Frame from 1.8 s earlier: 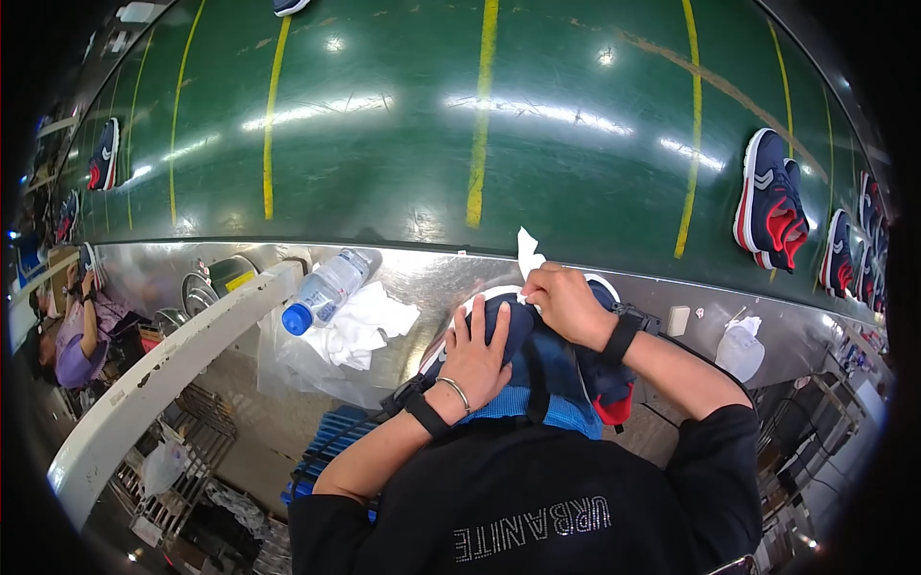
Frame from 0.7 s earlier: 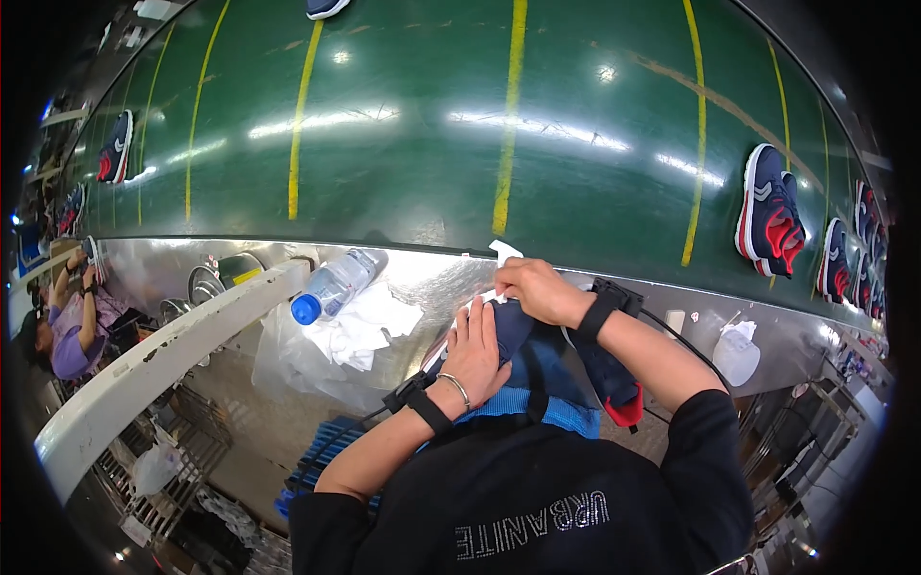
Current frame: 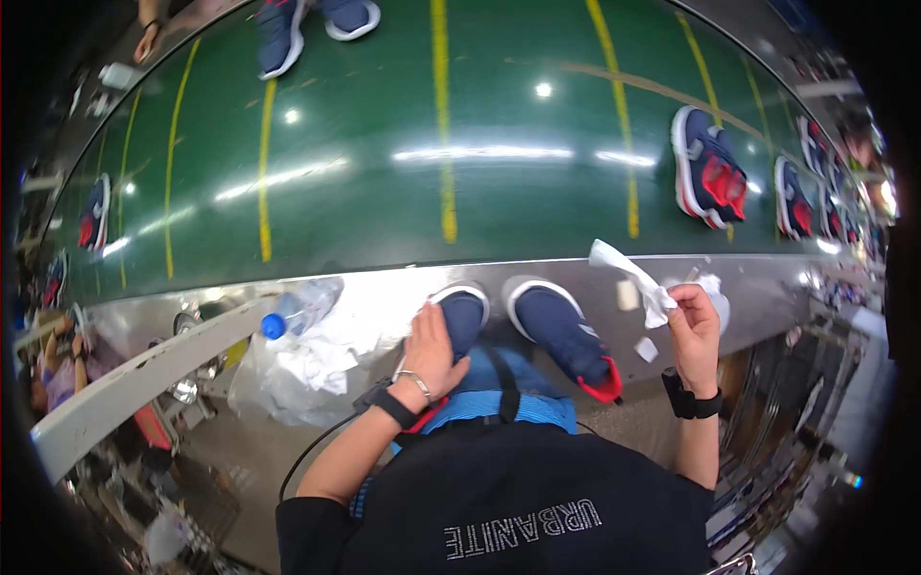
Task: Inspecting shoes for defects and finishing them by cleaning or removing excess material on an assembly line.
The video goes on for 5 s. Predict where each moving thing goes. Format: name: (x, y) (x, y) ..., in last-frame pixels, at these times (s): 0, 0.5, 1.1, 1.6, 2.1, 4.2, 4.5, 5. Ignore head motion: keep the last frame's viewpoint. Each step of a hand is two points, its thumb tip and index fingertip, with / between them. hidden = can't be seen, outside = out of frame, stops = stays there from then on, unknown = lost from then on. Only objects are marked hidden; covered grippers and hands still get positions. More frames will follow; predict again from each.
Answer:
navy sneaker with red lining (right shoe, first pair): (563, 335) (563, 335) (552, 354) (548, 360) (546, 351) (533, 330) stops
small white wiping cloth: (636, 282) (653, 330) (653, 330) (653, 330) (653, 330) hidden (461, 305) (459, 350)
left hand: (463, 359)/(433, 306) (411, 406)/(393, 342) (412, 381)/(408, 341) (408, 385)/(395, 351) (419, 386)/(397, 352) (453, 364)/(429, 328) (440, 362)/(428, 330) (431, 356)/(428, 326)
right hand: (661, 306)/(661, 298) (635, 345)/(636, 316) (564, 374)/(578, 341) (578, 377)/(583, 348) (572, 383)/(578, 343) (475, 275)/(473, 276) (462, 312)/(461, 312) (454, 381)/(446, 378)

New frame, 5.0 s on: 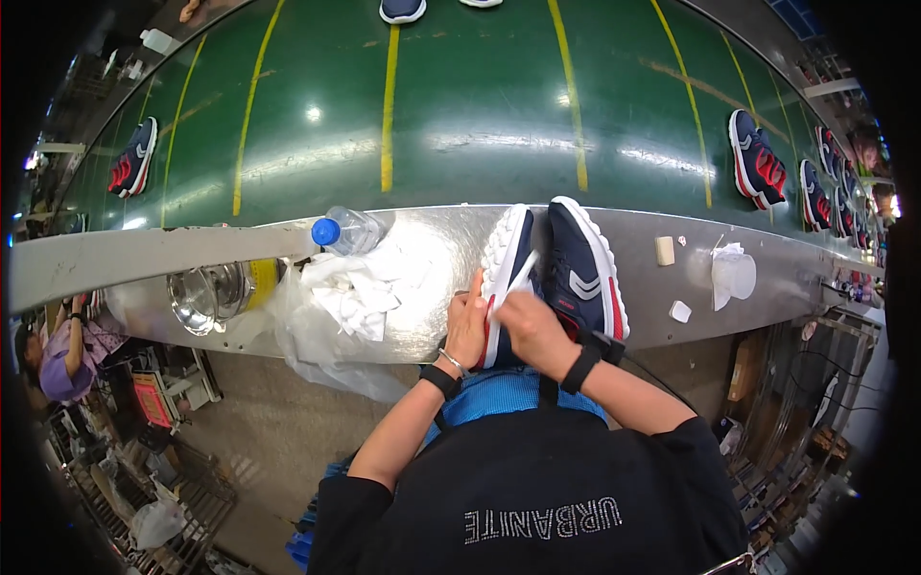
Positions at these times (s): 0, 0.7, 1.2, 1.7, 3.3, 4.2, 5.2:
navy sneaker with red lining (left shoe, first pair): (504, 280) (500, 280) (495, 275) (505, 278) (498, 283) (496, 291) (483, 279)
small white wiping cloth: (524, 272) (530, 279) (541, 262) hidden (495, 314) (687, 262) (687, 272)
left hand: (479, 301)/(475, 273) (475, 294)/(472, 264) (472, 287)/(470, 263) (473, 287)/(473, 261) (467, 289)/(474, 285) (461, 281)/(484, 287) (443, 273)/(468, 279)
right hand: (507, 322)/(500, 317) (510, 313)/(504, 309) (503, 276)/(508, 279) (519, 213)/(523, 215) (503, 355)/(494, 355) (687, 266)/(689, 258) (592, 279)/(591, 251)

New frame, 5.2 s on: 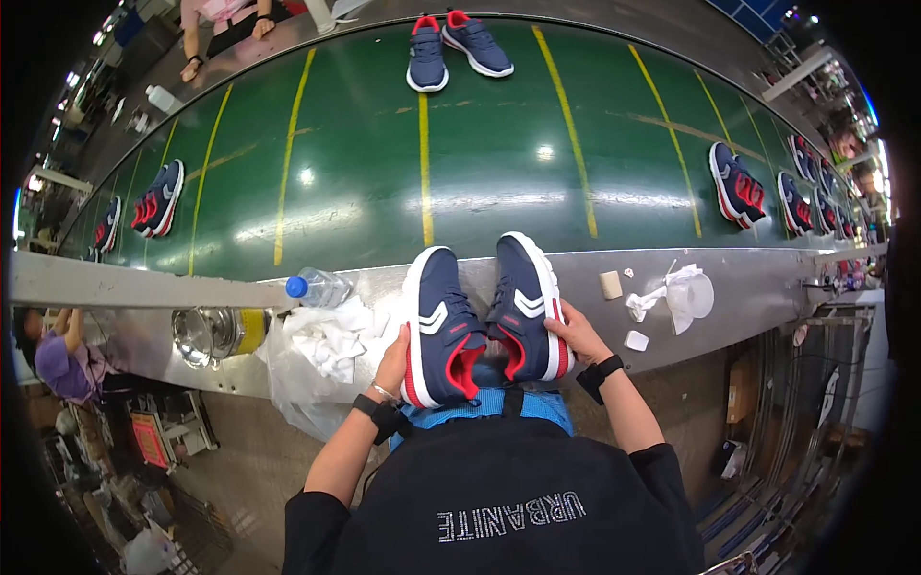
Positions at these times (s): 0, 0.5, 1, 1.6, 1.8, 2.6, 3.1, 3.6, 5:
navy sneaker with red lining (left shoe, first pair): (440, 328) (436, 317) (432, 314) (448, 316) (451, 313) (446, 276) (446, 262) (445, 288) (445, 300)
navy sneaker with red lining (right shoe, first pair): (528, 309) (535, 311) (536, 316) (547, 311) (543, 311) (516, 285) (521, 273) (513, 298) (518, 303)
left hand: (402, 323)/(428, 329) (396, 313)/(425, 313) (400, 313)/(424, 312) (437, 322)/(428, 306) (431, 321)/(436, 313) (414, 270)/(445, 269) (427, 257)/(459, 260) (415, 285)/(434, 283) (429, 340)/(439, 333)
right hand: (542, 321)/(544, 297) (564, 295)/(535, 305) (564, 302)/(533, 308) (527, 346)/(558, 301) (537, 334)/(558, 302) (544, 266)/(509, 264) (544, 257)/(507, 253) (539, 281)/(521, 277) (540, 326)/(525, 317)

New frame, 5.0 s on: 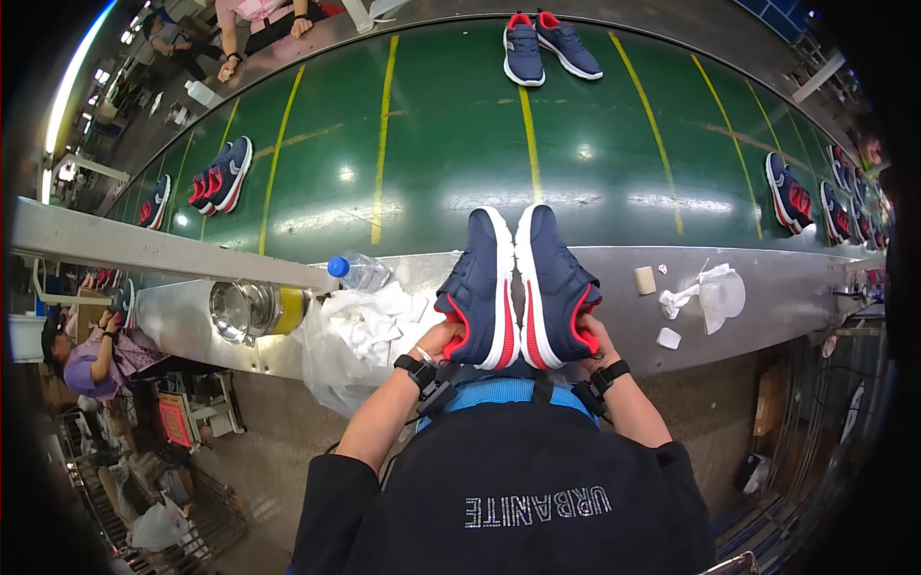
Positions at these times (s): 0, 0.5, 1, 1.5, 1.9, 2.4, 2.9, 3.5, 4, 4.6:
small white wiping cloth: (676, 300) (676, 300) (676, 300) (676, 299) (574, 283) (587, 270) (601, 274) (589, 224) (606, 321) (581, 322)
left hand: (465, 329)/(475, 323) (464, 338)/(475, 323) (462, 337)/(438, 293) (537, 356)/(511, 336) (552, 339)/(538, 339) (567, 345)/(542, 355) (565, 350)/(542, 359) (564, 347)/(542, 359) (558, 349)/(537, 359) (556, 334)/(550, 336)
right hand: (575, 319)/(560, 309) (571, 323)/(559, 308) (542, 333)/(585, 291) (665, 307)/(666, 300) (569, 315)/(566, 309) (590, 281)/(589, 283) (596, 290)/(594, 290) (578, 241)/(576, 239) (602, 316)/(599, 315) (579, 340)/(579, 338)

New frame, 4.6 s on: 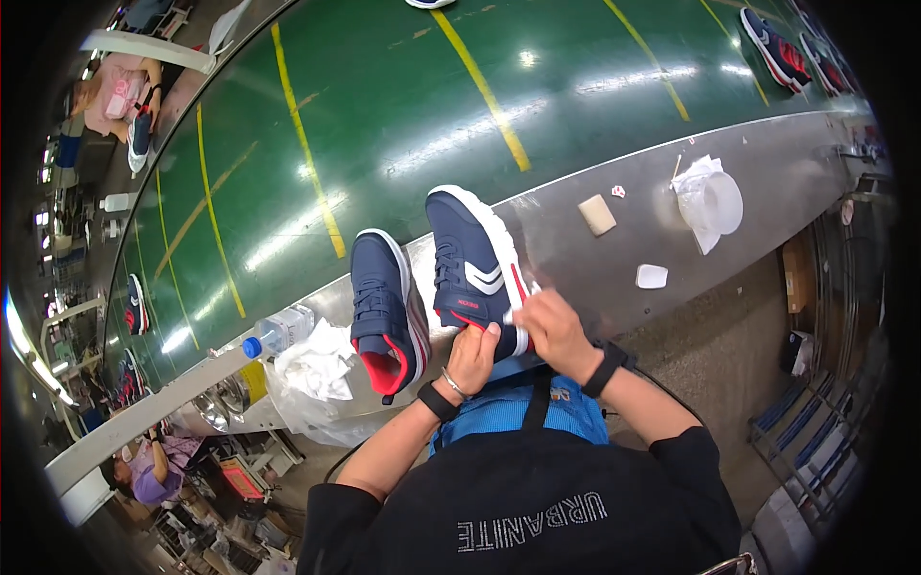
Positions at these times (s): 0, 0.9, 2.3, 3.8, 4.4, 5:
navy sneaker with red lining (left shoe, first pair): (384, 312) (385, 307) (612, 17) stops
navy sneaker with red lining (right shoe, first pair): (473, 270) (439, 299) (696, 31) stops
small white wiping cloth: (512, 313) (642, 248) stops
navy sneaker with red lining (left shoe, second pair): hidden hidden (130, 327) (130, 327) (130, 306) (142, 345)
navy sneaker with red lining (right shoe, second pair): hidden hidden (131, 325) (131, 325) (142, 293) (136, 312)
left hand: (496, 325)/(494, 325) (381, 345)/(368, 326) (420, 384)/(422, 382) (216, 416)/(210, 402) (154, 309)/(150, 295) (135, 319)/(144, 313)
right hand: (523, 326)/(523, 324) (459, 381)/(427, 359) (422, 146)/(354, 119) (146, 325)/(174, 243) (126, 212)/(150, 170) (183, 261)/(201, 214)

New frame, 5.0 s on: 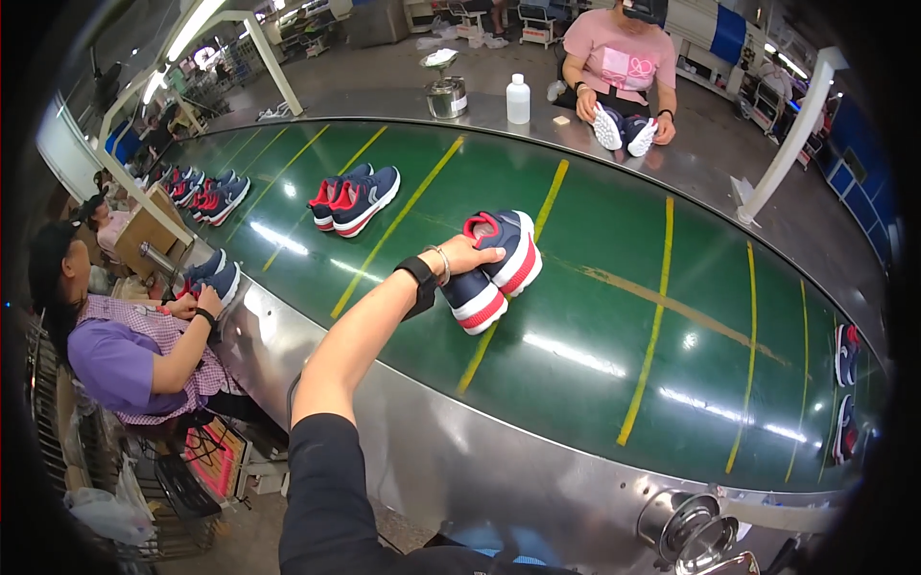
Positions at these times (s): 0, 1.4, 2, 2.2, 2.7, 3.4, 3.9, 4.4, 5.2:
small white wiping cloth: hidden (799, 532) (799, 532) (799, 532) (799, 532) hidden (807, 521) hidden (771, 563)
navy sneaker with red lining (left shoe, second pair): (471, 295) hidden (792, 525) (792, 520) (787, 519) (772, 526) (780, 526) (790, 521) (764, 526)
navy sneaker with red lining (right shoe, second pair): (508, 249) (776, 573) (805, 479) (797, 484) (792, 494) (791, 488) (791, 488) (794, 495) (798, 503)

